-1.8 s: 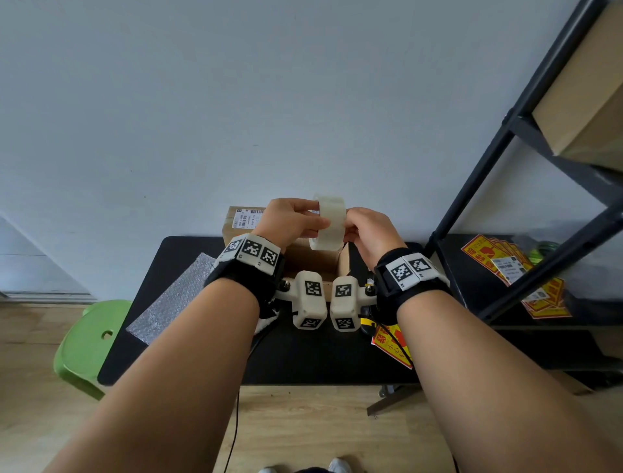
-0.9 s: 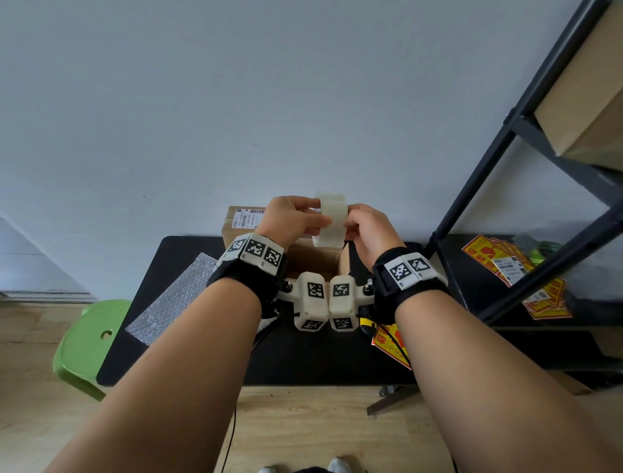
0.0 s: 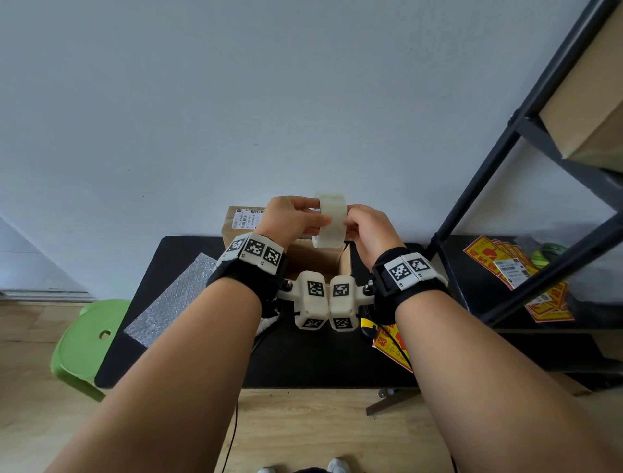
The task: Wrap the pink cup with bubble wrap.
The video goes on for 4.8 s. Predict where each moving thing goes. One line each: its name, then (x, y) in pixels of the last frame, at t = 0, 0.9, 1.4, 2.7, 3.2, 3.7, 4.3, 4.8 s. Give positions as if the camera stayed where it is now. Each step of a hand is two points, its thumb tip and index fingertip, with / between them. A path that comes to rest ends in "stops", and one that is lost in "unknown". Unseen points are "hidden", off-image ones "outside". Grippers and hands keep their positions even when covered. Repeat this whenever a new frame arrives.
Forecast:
clear tape roll: (331, 220) (330, 221) (331, 222) (324, 226) (332, 231) (327, 237) (328, 232) (329, 238)
left hand: (329, 222)/(323, 209) (328, 224)/(323, 210) (328, 225)/(324, 211) (321, 210)/(316, 211) (331, 224)/(331, 217) (317, 212)/(322, 222) (317, 216)/(320, 225) (316, 217)/(319, 229)
right hand: (346, 222)/(333, 219) (345, 227)/(333, 218) (345, 233)/(333, 220) (329, 217)/(327, 220) (342, 209)/(338, 220) (338, 208)/(339, 222) (330, 215)/(335, 226) (331, 218)/(330, 218)

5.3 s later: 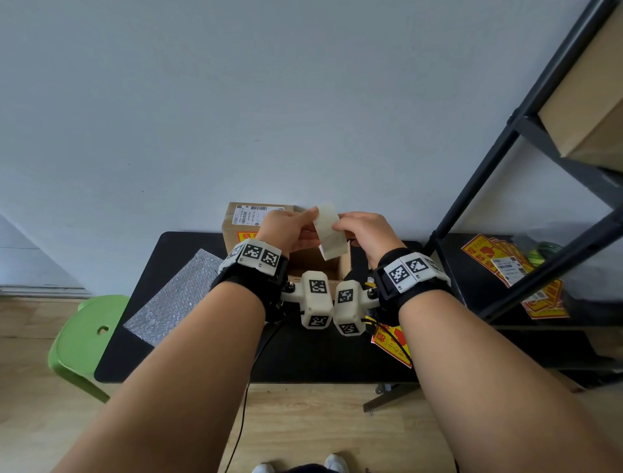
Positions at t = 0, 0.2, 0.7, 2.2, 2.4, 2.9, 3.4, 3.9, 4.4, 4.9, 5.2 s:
clear tape roll: (330, 231) (335, 227) (332, 229) (331, 219) (330, 219) (333, 221) (335, 219) (337, 218) (336, 217) (331, 229) (330, 231)
left hand: (316, 211)/(317, 223) (330, 220)/(330, 220) (325, 214)/(316, 214) (323, 207)/(317, 209) (323, 206)/(316, 210) (322, 203)/(318, 208) (324, 199)/(321, 206) (322, 199)/(321, 206) (320, 199)/(320, 208) (325, 220)/(317, 197) (317, 213)/(315, 198)
right hand: (335, 224)/(330, 222) (346, 219)/(341, 228) (343, 227)/(336, 228) (345, 226)/(332, 218) (343, 225)/(331, 218) (345, 225)/(337, 223) (341, 214)/(336, 222) (347, 216)/(339, 223) (346, 212)/(336, 223) (344, 217)/(333, 221) (341, 216)/(331, 220)

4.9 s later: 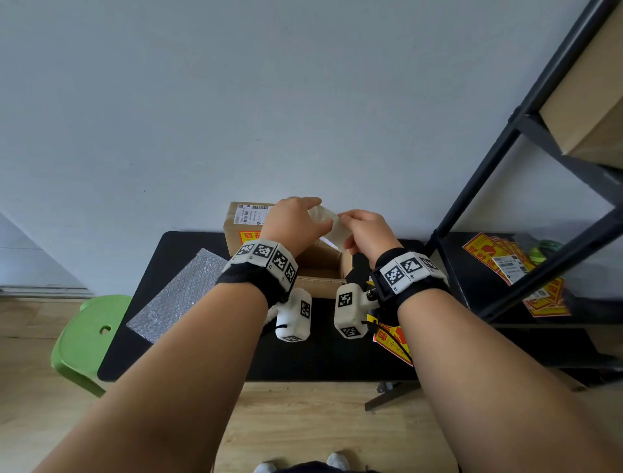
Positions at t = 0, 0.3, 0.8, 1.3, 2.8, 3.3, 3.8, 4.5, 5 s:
clear tape roll: (333, 227) (332, 229) (331, 227) (333, 227) (335, 215) stops
left hand: (327, 218)/(319, 196) (318, 212)/(317, 197) (317, 209)/(317, 196) (320, 207)/(317, 194) (325, 197)/(324, 221) (328, 193)/(327, 217) (330, 193)/(326, 217) stops

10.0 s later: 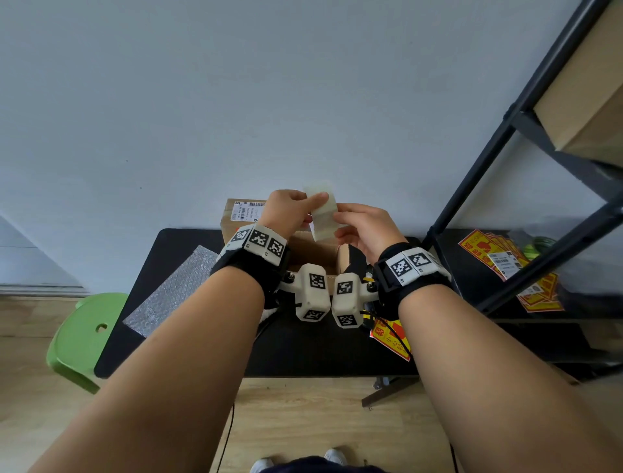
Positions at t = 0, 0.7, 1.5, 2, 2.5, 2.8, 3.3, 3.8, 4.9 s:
clear tape roll: (323, 214) (324, 215) (332, 217) (333, 218) (331, 223) (332, 221) (335, 222) (328, 219) (327, 212)
left hand: (325, 193)/(319, 208) (328, 201)/(325, 207) (331, 202)/(330, 218) (332, 221)/(336, 217) (328, 198)/(326, 218) (333, 211)/(332, 219) (336, 216)/(333, 225) (325, 202)/(327, 214) (324, 192)/(327, 204)
right hand: (335, 218)/(330, 209) (335, 215)/(331, 204) (343, 210)/(342, 202) (347, 209)/(343, 208) (338, 201)/(336, 219) (341, 200)/(338, 217) (348, 200)/(347, 214) (332, 205)/(329, 207) (341, 227)/(327, 215)

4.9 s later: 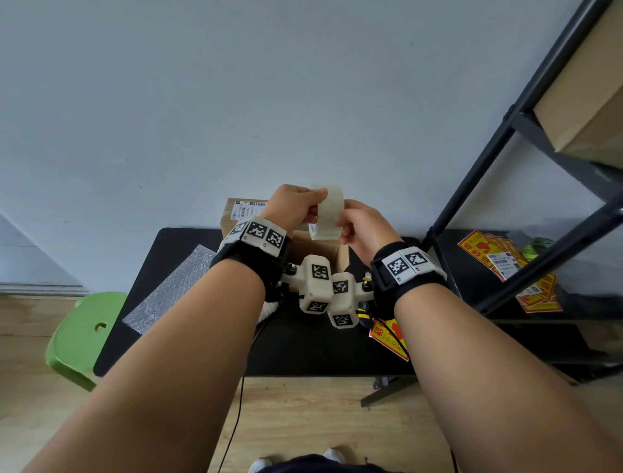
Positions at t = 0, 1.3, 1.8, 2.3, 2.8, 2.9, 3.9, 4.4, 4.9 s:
clear tape roll: (327, 212) (330, 213) (329, 216) (328, 217) (332, 224) (333, 225) (325, 214) (327, 218) (331, 224)
left hand: (324, 192)/(327, 203) (323, 191)/(325, 209) (327, 205)/(326, 216) (328, 199)/(329, 212) (333, 225)/(336, 215) (334, 218)/(334, 218) (323, 202)/(318, 203) (326, 209)/(323, 209) (331, 215)/(328, 216)
right hand: (341, 227)/(328, 215) (341, 211)/(337, 215) (338, 207)/(336, 213) (338, 199)/(336, 211) (343, 202)/(340, 218) (344, 200)/(341, 217) (331, 200)/(329, 207) (332, 199)/(333, 212) (340, 200)/(340, 216)

